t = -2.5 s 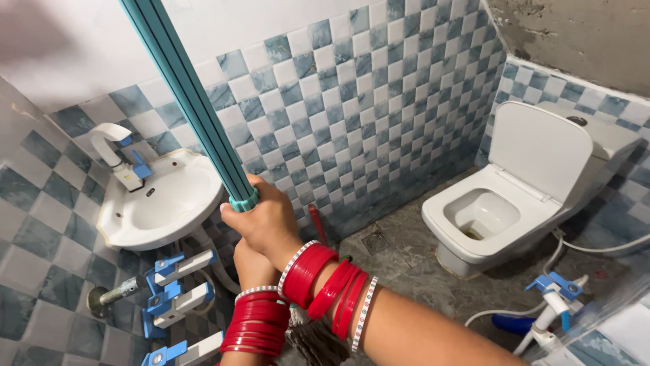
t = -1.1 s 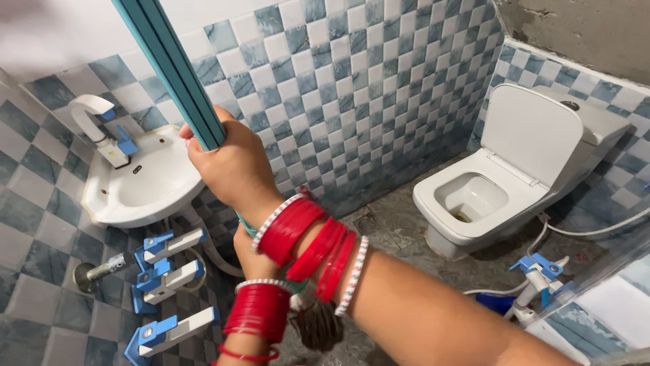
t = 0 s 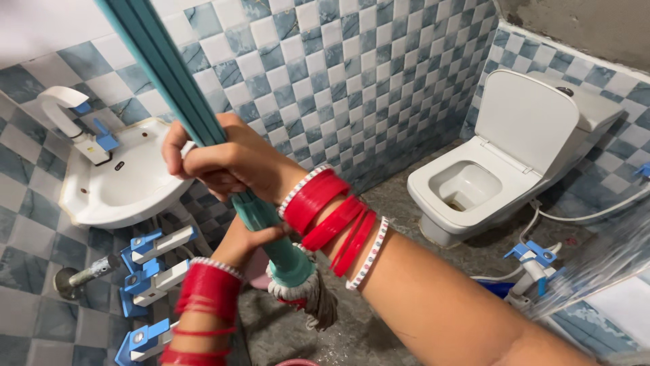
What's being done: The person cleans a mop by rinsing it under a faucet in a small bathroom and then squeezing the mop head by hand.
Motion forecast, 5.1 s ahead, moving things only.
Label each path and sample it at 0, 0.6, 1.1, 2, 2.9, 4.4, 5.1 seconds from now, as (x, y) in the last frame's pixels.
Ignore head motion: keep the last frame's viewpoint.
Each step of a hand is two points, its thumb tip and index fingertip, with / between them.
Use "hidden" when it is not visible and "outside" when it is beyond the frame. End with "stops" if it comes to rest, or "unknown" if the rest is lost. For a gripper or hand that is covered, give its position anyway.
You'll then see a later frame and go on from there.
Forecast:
teal twist mop: (249, 203) (259, 205) (274, 216) (250, 197) (238, 196) (250, 178) (253, 176)
left hand: (289, 227)/(274, 186) (293, 218)/(238, 165) (309, 214)/(249, 185) (297, 206)/(275, 182) (273, 196)/(265, 191) (295, 207)/(288, 202) (297, 219)/(290, 175)
right hand: (200, 165)/(189, 166) (197, 155)/(184, 145) (210, 134)/(208, 125) (150, 130)/(140, 136) (161, 164)/(131, 161) (182, 126)/(172, 118) (198, 130)/(191, 127)

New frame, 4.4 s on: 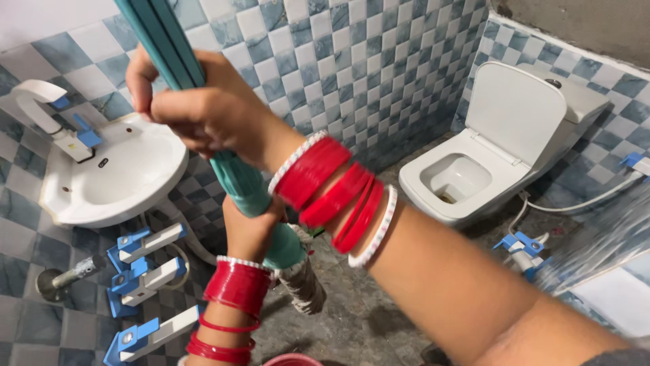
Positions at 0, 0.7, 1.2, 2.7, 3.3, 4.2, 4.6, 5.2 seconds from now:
teal twist mop: (234, 175) (237, 173) (202, 113) (243, 199) (191, 105) (229, 180) (164, 130) (206, 130)
left hand: (283, 202)/(276, 198) (285, 215)/(276, 170) (292, 202)/(265, 176) (297, 225)/(285, 194) (290, 205)/(266, 189) (279, 208)/(274, 188) (272, 208)/(269, 207) (299, 216)/(288, 208)
right hand: (156, 121)/(145, 113) (174, 125)/(166, 122) (166, 120)/(168, 115) (127, 142)/(202, 154) (134, 109)/(158, 126) (90, 90)/(174, 112) (115, 135)/(139, 149) (176, 126)/(187, 133)

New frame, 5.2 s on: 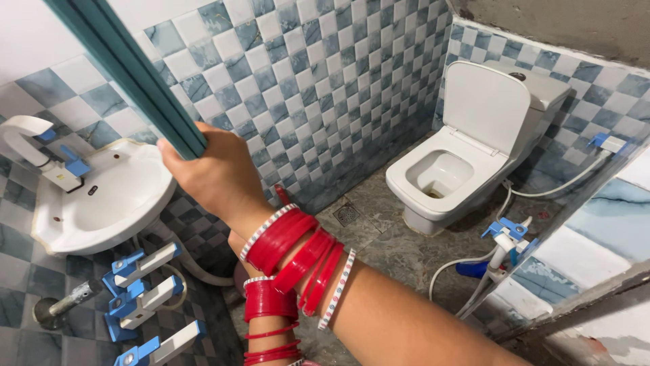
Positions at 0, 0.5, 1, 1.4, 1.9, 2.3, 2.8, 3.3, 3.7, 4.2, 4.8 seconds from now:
teal twist mop: (189, 144) (228, 189) (209, 201) (213, 195) (214, 181) (196, 206) (216, 197) (219, 176) (209, 189) (156, 100) (244, 219)
left hand: (285, 218)/(274, 212) (268, 213)/(258, 207) (263, 211)/(254, 200) (256, 188)/(238, 176) (261, 208)/(253, 183) (258, 207)/(247, 196) (255, 194)/(237, 183) (265, 205)/(263, 178) (264, 196)/(255, 181) (253, 189)/(258, 189) (278, 222)/(265, 218)
right hand: (160, 141)/(171, 147) (179, 169)/(92, 144) (102, 161)/(42, 134) (120, 127)/(95, 126) (104, 111)/(100, 107) (101, 138)/(97, 139) (123, 130)/(116, 132) (117, 88)/(118, 82) (121, 97)/(122, 93) (129, 105)/(126, 64) (136, 147)/(157, 162)

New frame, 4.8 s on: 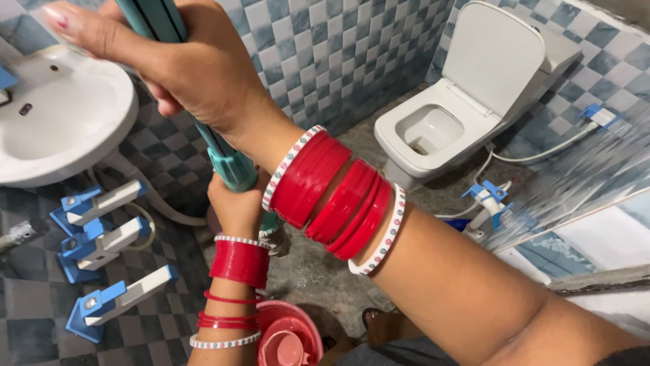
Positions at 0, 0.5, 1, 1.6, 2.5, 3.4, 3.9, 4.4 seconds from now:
teal twist mop: (227, 161) (283, 168) (329, 179) (322, 194) (304, 193) (314, 191) (269, 97) (184, 79)
left hand: (265, 166)/(249, 160) (227, 173)/(224, 140) (355, 204)/(342, 209) (355, 241)/(344, 233) (355, 238)/(347, 232) (349, 124)/(340, 111) (214, 177)/(193, 111) (280, 150)/(239, 126)
right hand: (52, 28)/(97, 65) (254, 181)/(274, 192) (319, 235)/(321, 220) (328, 254)/(325, 244) (331, 253)/(336, 251) (323, 279)/(328, 235) (232, 94)/(246, 90) (57, 77)/(162, 36)

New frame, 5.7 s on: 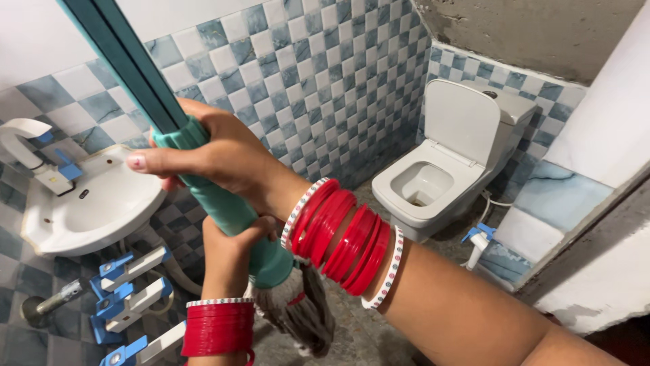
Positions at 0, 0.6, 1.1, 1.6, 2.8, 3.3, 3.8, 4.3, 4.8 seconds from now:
teal twist mop: (213, 195) (224, 180) (223, 187) (242, 190) (243, 202) (202, 167) (206, 163) (199, 154) (190, 140)
left hand: (268, 225)/(265, 217) (284, 246)/(278, 228) (281, 250)/(276, 230) (296, 260)/(287, 248) (295, 243)/(290, 269) (232, 146)/(231, 187) (230, 132)/(231, 180) (230, 126)/(226, 173) (228, 110)/(220, 160)
right hand: (142, 169)/(164, 157) (149, 153)/(163, 70) (150, 155)/(138, 115) outside/(115, 14) unknown

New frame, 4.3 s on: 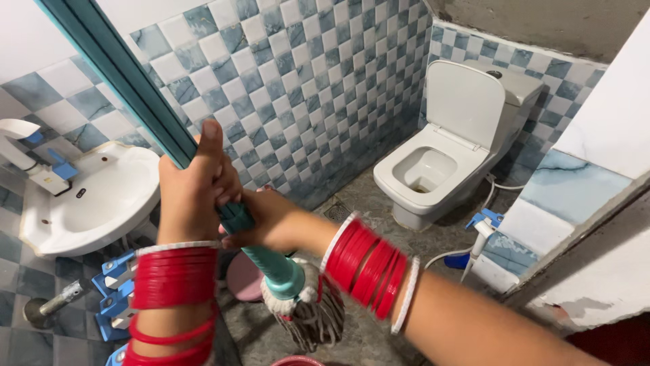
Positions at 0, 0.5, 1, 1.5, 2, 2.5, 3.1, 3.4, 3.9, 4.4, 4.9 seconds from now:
teal twist mop: (183, 153) (170, 139) (173, 147) (204, 184) (183, 189) (156, 218) (190, 218) (241, 222) (242, 214) (315, 216) (397, 261)
left hand: (210, 123)/(211, 173) (205, 106)/(201, 160) (208, 110)/(204, 164) (276, 244)/(252, 187) (262, 233)/(252, 227) (242, 247)/(226, 239) (256, 252)/(236, 240) (239, 265)/(227, 224) (267, 193)/(263, 202) (354, 215)/(349, 236) (480, 299)/(463, 319)
right hand: (228, 246)/(222, 214) (213, 233)/(207, 214) (213, 239)/(207, 224) (196, 218)/(187, 210) (163, 223)/(137, 163) (141, 255)/(131, 199) (168, 233)/(167, 224) (221, 236)/(220, 234) (269, 274)/(281, 274) (326, 263)/(331, 258) (417, 334)/(423, 330)

